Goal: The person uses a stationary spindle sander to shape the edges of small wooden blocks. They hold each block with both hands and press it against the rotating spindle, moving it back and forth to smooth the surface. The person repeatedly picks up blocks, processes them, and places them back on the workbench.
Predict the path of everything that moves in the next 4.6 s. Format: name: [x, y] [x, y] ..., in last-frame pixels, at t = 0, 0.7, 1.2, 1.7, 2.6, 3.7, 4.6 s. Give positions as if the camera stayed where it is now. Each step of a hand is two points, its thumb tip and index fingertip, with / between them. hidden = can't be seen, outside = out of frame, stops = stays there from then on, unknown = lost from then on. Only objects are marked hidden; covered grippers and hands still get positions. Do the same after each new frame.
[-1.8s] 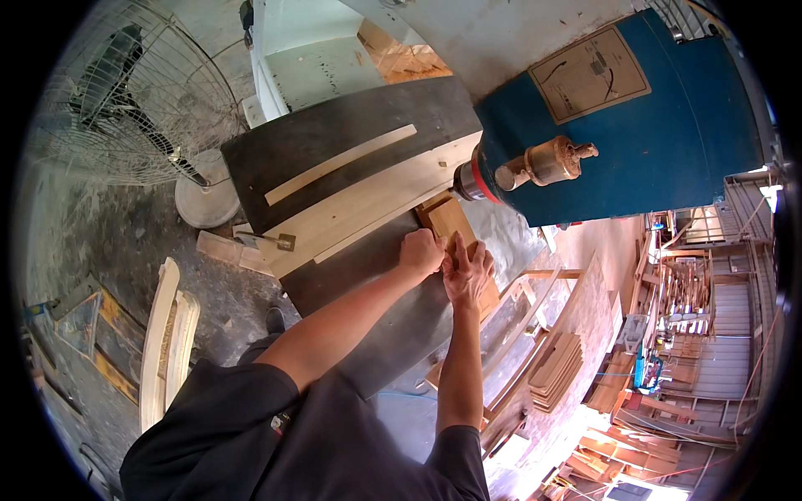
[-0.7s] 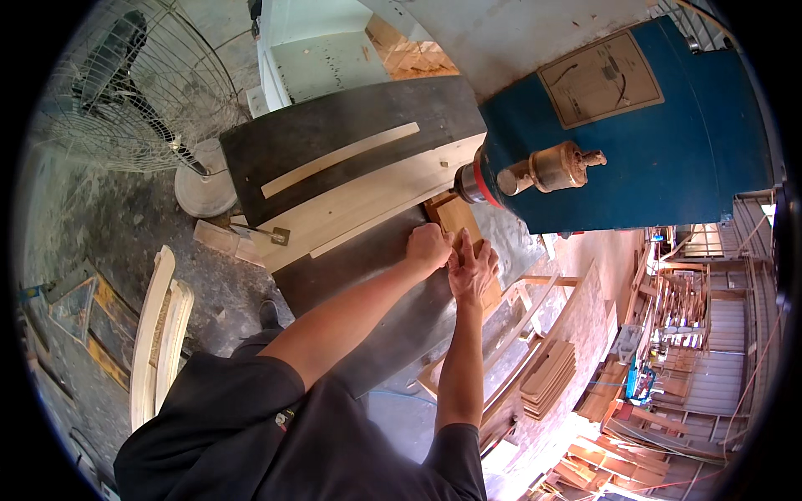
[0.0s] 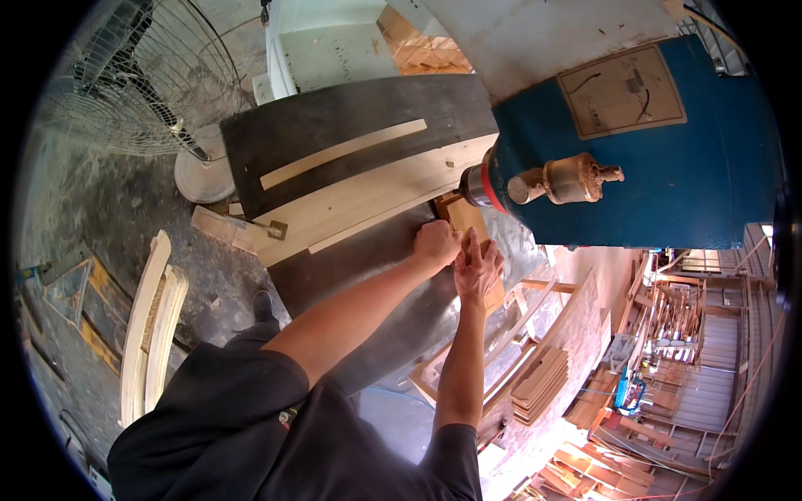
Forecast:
rectangular brown wooden block: [472, 243] [477, 240] [481, 240] [481, 240] [481, 239] [461, 248] [388, 332]
long pale wooden strip: [380, 214] [380, 214] [380, 214] [380, 214] [380, 214] [367, 218] [365, 232]
left hand: [459, 231]/[446, 246] [463, 229]/[451, 245] [464, 228]/[452, 240] [467, 232]/[457, 236] [460, 254]/[446, 255] [372, 216]/[398, 198] [281, 262]/[295, 244]
right hand: [455, 247]/[473, 229] [460, 247]/[477, 227] [466, 246]/[479, 227] [463, 244]/[480, 226] [466, 242]/[483, 224] [446, 246]/[462, 227] [371, 347]/[390, 321]

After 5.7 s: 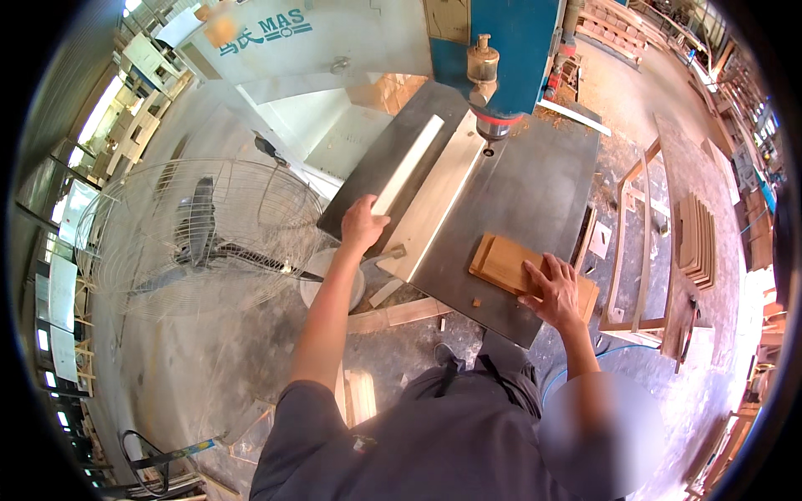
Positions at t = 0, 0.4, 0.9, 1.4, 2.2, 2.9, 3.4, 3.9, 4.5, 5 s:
rectangular brown wooden block: [529, 274] [530, 278] [545, 297] [618, 349] [664, 317] [708, 318] [719, 311] stops
rectangular brown wooden block: hidden hidden hidden [708, 253] [708, 253] [708, 253] [713, 257] [686, 268] [546, 271] [507, 229]
long pale wooden strip: [406, 167] [404, 147] [411, 181] stops
left hand: [385, 215]/[373, 200] [388, 189]/[374, 180] [510, 272]/[506, 258] [583, 322]/[585, 306] [630, 297]/[631, 284] [596, 296]/[598, 290] [591, 323]/[592, 317] [671, 294]/[658, 275] [516, 302]/[502, 287] [489, 288]/[491, 271]
right hand: [524, 300]/[528, 262] [522, 300]/[526, 266] [543, 333]/[556, 297] [616, 369]/[638, 340] [684, 338]/[675, 327] [714, 321]/[716, 326] [710, 269]/[705, 275] [682, 313]/[687, 300] [552, 293]/[551, 264] [509, 252]/[506, 223]

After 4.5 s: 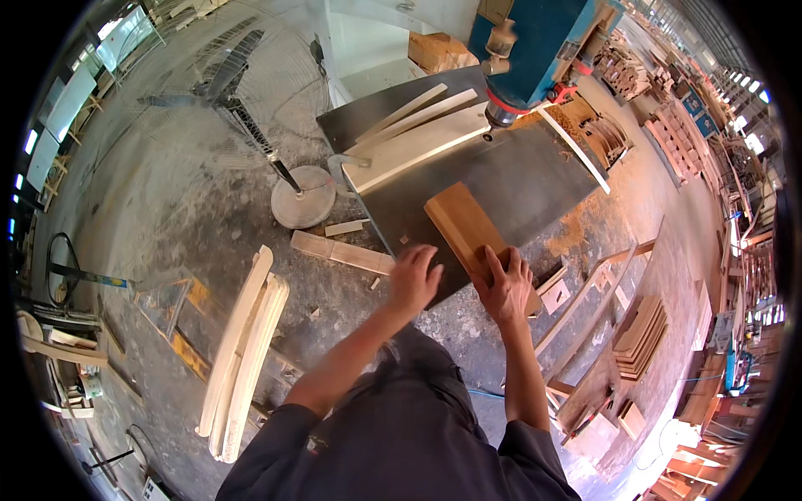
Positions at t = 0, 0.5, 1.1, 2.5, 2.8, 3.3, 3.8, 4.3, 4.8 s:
rectangular brown wooden block: [479, 244] [466, 198] [479, 188] [503, 176] [503, 176] [504, 177] [508, 174] stops
left hand: [441, 265]/[435, 245] [424, 240]/[433, 225] [471, 201]/[482, 188] [496, 188]/[506, 176] [498, 189]/[507, 176] [501, 186]/[508, 176] [503, 185]/[511, 173] [507, 188]/[516, 173] [511, 188]/[519, 173]
right hand: [477, 277]/[489, 248] [459, 225]/[470, 199] [484, 217]/[491, 191] [505, 205]/[514, 181] [508, 207]/[514, 181] [509, 207]/[516, 181] [511, 203]/[518, 179] stops

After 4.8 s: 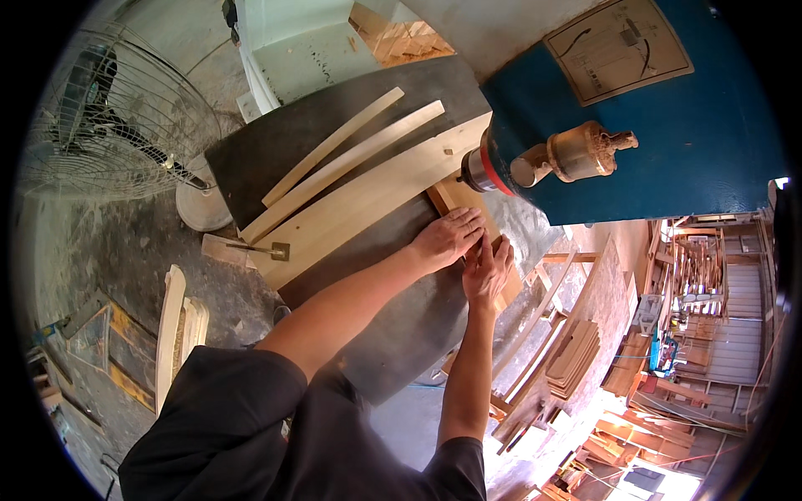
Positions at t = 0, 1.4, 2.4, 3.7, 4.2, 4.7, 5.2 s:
rectangular brown wooden block: [477, 238] [486, 234] [489, 232] stops
left hand: [469, 244]/[482, 227] [478, 235]/[490, 221] [481, 231]/[493, 218] [484, 229]/[496, 217] stops
right hand: [472, 254]/[486, 230] [478, 247]/[493, 223] [482, 242]/[497, 220] stops

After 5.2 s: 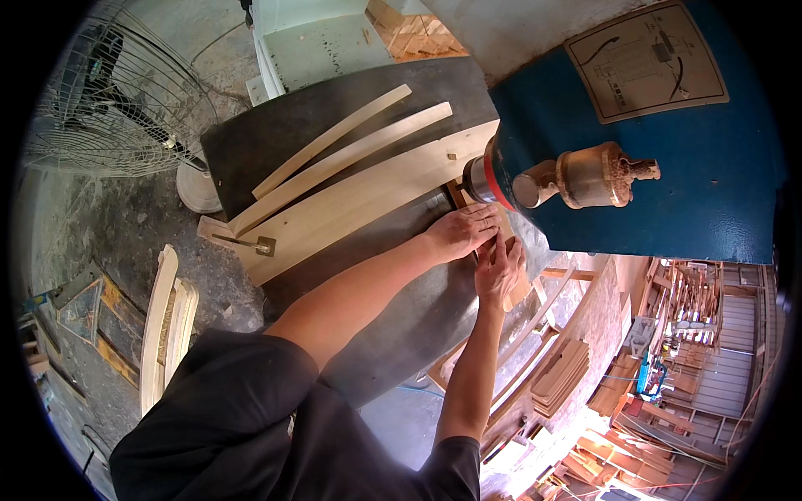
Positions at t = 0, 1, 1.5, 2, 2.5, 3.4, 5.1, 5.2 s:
rectangular brown wooden block: [493, 239] [446, 292] [430, 267] [435, 273] [444, 267] [459, 256] [471, 250] [471, 250]
left hand: [484, 237]/[497, 227] [427, 336]/[448, 313] [413, 290]/[427, 278] [425, 283]/[445, 268] [432, 273]/[452, 261] [450, 261]/[470, 250] [460, 256]/[478, 245] [460, 256]/[478, 245]
right hand: [482, 247]/[500, 229] [450, 318]/[461, 301] [429, 305]/[458, 283] [424, 288]/[456, 271] [432, 279]/[459, 259] [450, 270]/[474, 250] [458, 265]/[481, 247] [458, 265]/[482, 246]

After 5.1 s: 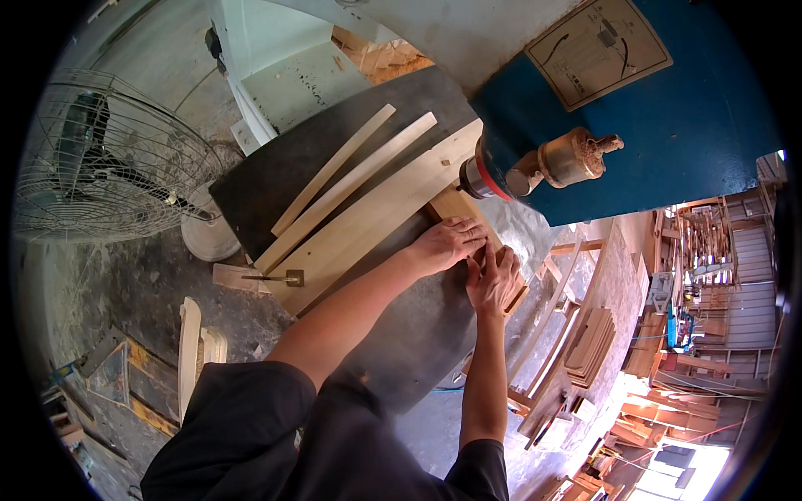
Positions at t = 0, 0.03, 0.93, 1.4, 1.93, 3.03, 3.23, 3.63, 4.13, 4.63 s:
rectangular brown wooden block: [480, 244] [480, 244] [482, 242] [484, 241] [485, 240] [489, 237] [490, 235] stops
left hand: [471, 252]/[485, 238] [471, 252]/[485, 238] [474, 249]/[487, 237] [475, 248]/[489, 236] [477, 246]/[490, 234] [481, 243]/[494, 230] [482, 243]/[495, 229] [483, 241]/[496, 229] [486, 239]/[498, 228] [487, 236]/[499, 225]
right hand: [471, 261]/[489, 239] [471, 261]/[489, 239] [474, 258]/[491, 236] [476, 257]/[492, 236] [477, 254]/[494, 235] [481, 251]/[497, 230] [482, 251]/[497, 229] stops

